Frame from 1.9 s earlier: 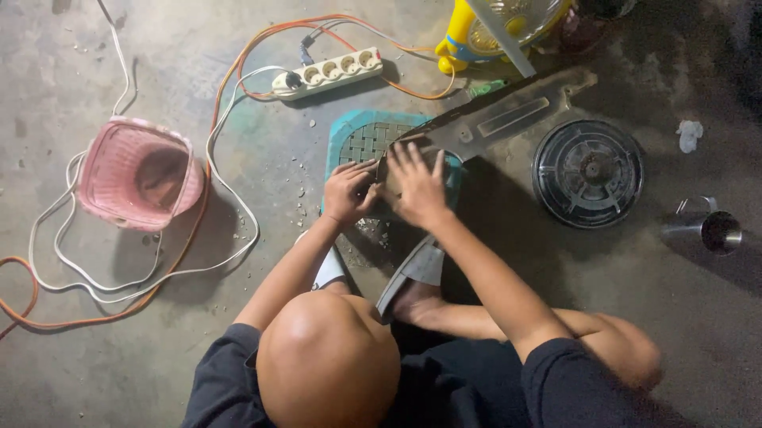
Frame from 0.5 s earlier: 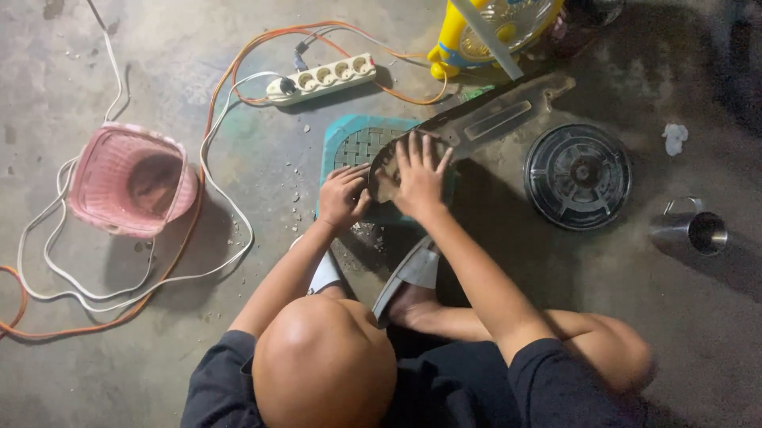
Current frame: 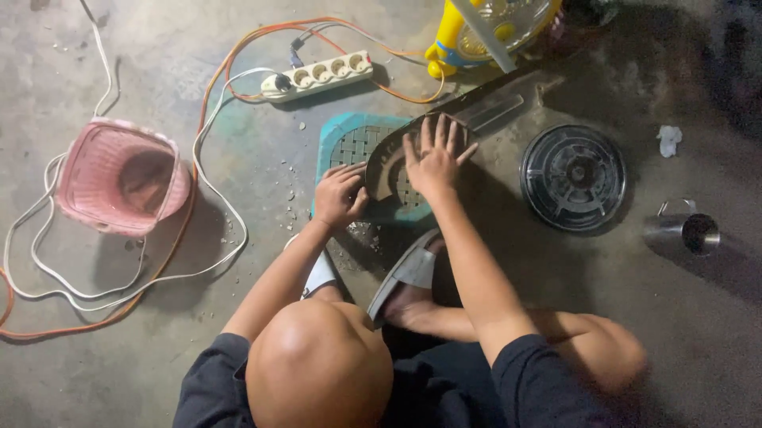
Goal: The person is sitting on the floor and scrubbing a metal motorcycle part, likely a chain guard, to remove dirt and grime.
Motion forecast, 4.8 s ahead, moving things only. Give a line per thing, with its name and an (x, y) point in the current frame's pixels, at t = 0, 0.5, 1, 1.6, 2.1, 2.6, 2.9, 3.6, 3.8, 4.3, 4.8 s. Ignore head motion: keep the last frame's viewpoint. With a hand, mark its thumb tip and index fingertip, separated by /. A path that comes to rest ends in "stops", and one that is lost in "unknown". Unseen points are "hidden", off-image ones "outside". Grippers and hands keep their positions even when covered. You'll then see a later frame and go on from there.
dark metal chain guard: (460, 119) (456, 115) (454, 111) (458, 105) (457, 103) (458, 99) stops
brown scrubbing pad: (442, 131) (438, 134) (434, 131) (445, 125) (441, 122) (438, 120) (456, 113) (451, 113) (451, 112) (445, 116) (443, 117)
right hand: (404, 137)/(425, 121) (397, 142)/(415, 124) (392, 131)/(415, 120) (405, 123)/(429, 114) (397, 126)/(426, 115) (392, 120)/(422, 111) (414, 110)/(440, 104) (406, 110)/(435, 105) (407, 111)/(434, 105) (397, 114)/(427, 108) (400, 122)/(426, 111)

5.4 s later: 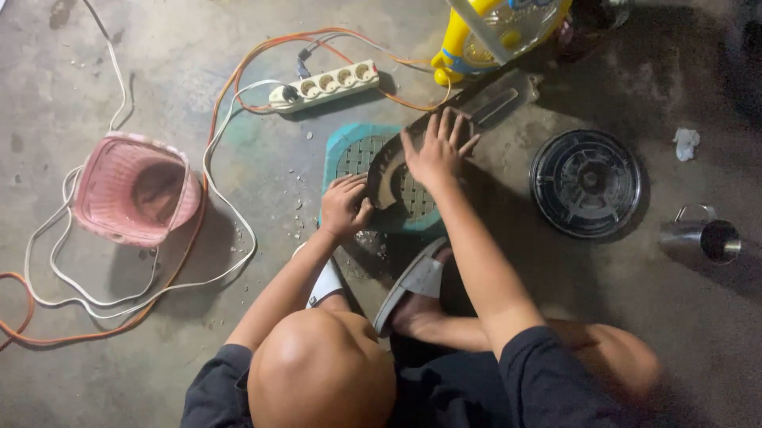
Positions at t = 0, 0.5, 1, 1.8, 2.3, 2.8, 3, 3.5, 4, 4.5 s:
dark metal chain guard: (462, 105) (463, 104) (465, 103) (424, 136) (466, 106) (463, 106) (410, 140) (461, 106) (428, 135) (427, 138)
brown scrubbing pad: (449, 124) (463, 120) (460, 121) (477, 109) (458, 124) (456, 126) (463, 117) (456, 125) (482, 105) (481, 106)
right hand: (402, 129)/(434, 117) (414, 115)/(446, 110) (413, 120)/(445, 112) (429, 104)/(461, 101) (404, 121)/(438, 114) (401, 132)/(436, 119) (412, 114)/(446, 109) (401, 122)/(437, 116) (441, 93)/(470, 94) (433, 93)/(468, 94)

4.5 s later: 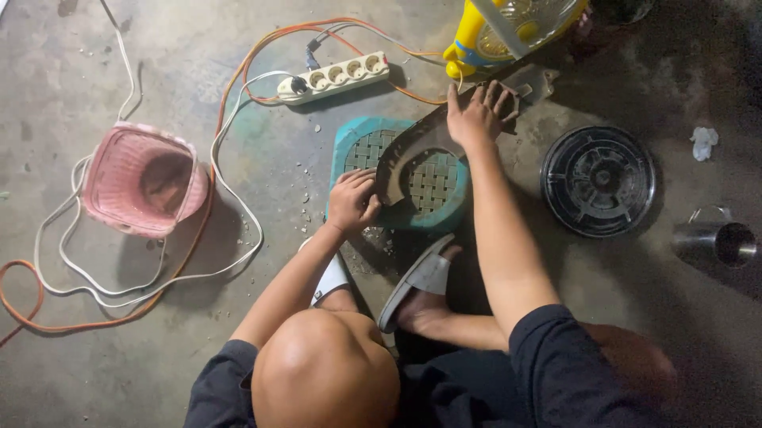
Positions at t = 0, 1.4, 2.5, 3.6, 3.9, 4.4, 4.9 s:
dark metal chain guard: (441, 131) (471, 117) (456, 125) (454, 129) (453, 126) (459, 130) (461, 130)
brown scrubbing pad: (495, 99) (450, 137) (421, 145) (412, 182) (410, 188) (409, 186) (409, 174)
right hand: (448, 85)/(482, 86) (392, 139)/(428, 127) (378, 157)/(399, 144) (374, 217)/(384, 186) (378, 229)/(384, 194) (385, 230)/(382, 201) (378, 229)/(379, 199)

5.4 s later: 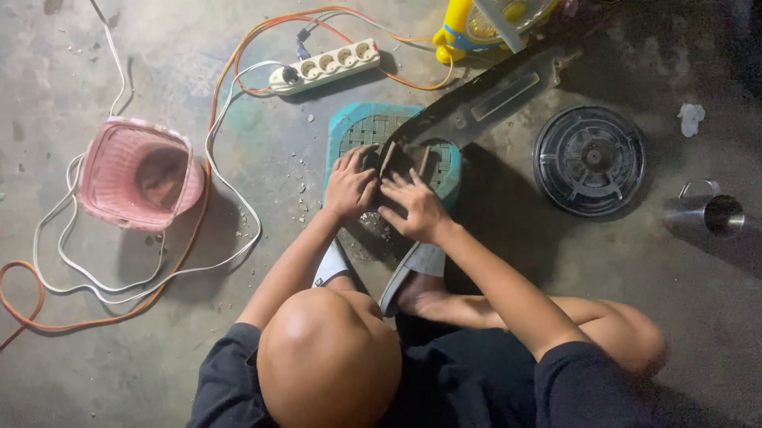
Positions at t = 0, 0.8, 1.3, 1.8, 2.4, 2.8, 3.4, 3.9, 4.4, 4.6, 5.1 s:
dark metal chain guard: (457, 114) (459, 108) (467, 110) (461, 113) (461, 105) (460, 100) (440, 120) (450, 101) (458, 101) (430, 122) (466, 95)
brown scrubbing pad: (406, 162) (415, 151) (420, 149) (433, 141) (447, 125) (453, 119) (479, 109) (462, 116) (457, 115) (467, 103) (456, 109)
right hand: (380, 212)/(380, 191) (388, 203)/(389, 170) (379, 201)/(385, 169) (403, 174)/(400, 136) (407, 145)/(413, 123) (421, 138)/(422, 117) (448, 117)/(448, 98) (436, 129)/(432, 109) (433, 128)/(432, 102) (441, 117)/(445, 93) (413, 115)/(442, 96)

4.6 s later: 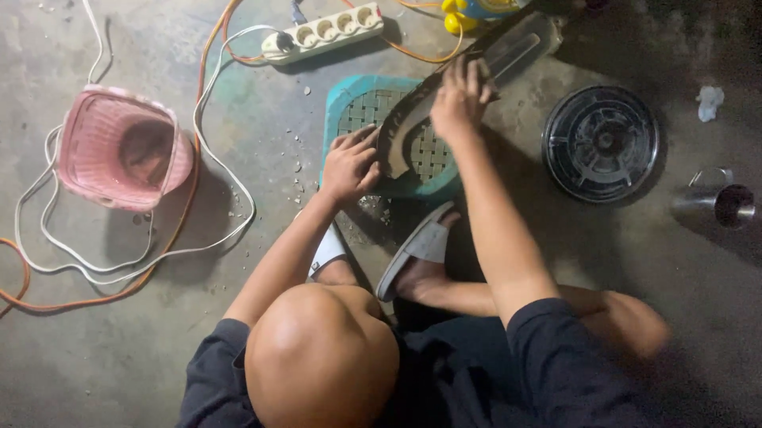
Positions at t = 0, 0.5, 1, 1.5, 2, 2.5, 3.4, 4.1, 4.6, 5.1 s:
dark metal chain guard: (433, 95) (473, 66) (475, 61) (461, 65) (479, 63) (454, 76) (464, 78) (461, 87) (454, 97) (459, 88)
brown scrubbing pad: (472, 75) (460, 81) (465, 76) (481, 69) (465, 80) (482, 70) (446, 97) (431, 106) (515, 54) (429, 109)
right hand: (444, 90)/(449, 63) (415, 88)/(445, 67) (411, 75)/(450, 67) (426, 64)/(461, 63) (407, 81)/(448, 69) (430, 63)/(466, 55) (395, 91)/(432, 81) (375, 117)/(414, 90) (486, 35)/(502, 37) (376, 133)/(408, 99)

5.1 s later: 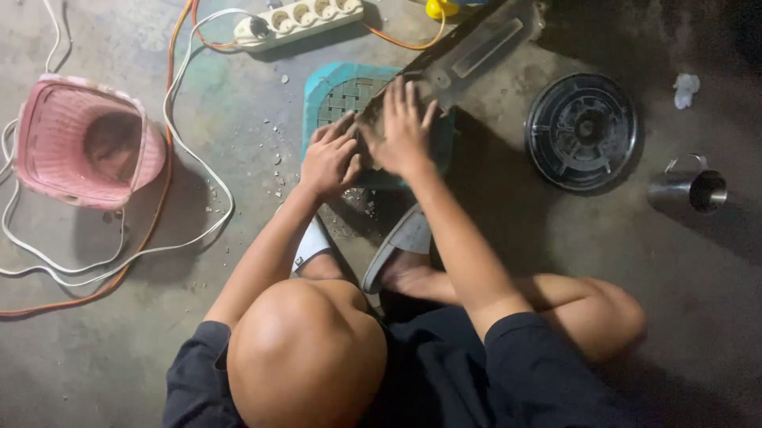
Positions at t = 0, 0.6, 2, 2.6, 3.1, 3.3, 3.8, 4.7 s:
dark metal chain guard: (443, 74) (436, 69) (438, 67) (441, 69) (459, 78) (457, 79) (455, 81) (456, 75)
brown scrubbing pad: (412, 95) (388, 119) (393, 126) (395, 124) (395, 125) (394, 119) (401, 108) (399, 114)
right hand: (358, 120)/(390, 84) (346, 163)/(358, 117) (345, 160)/(356, 121) (355, 171)/(357, 134) (349, 175)/(360, 133) (344, 171)/(358, 129) (356, 154)/(366, 117) (351, 158)/(363, 120)

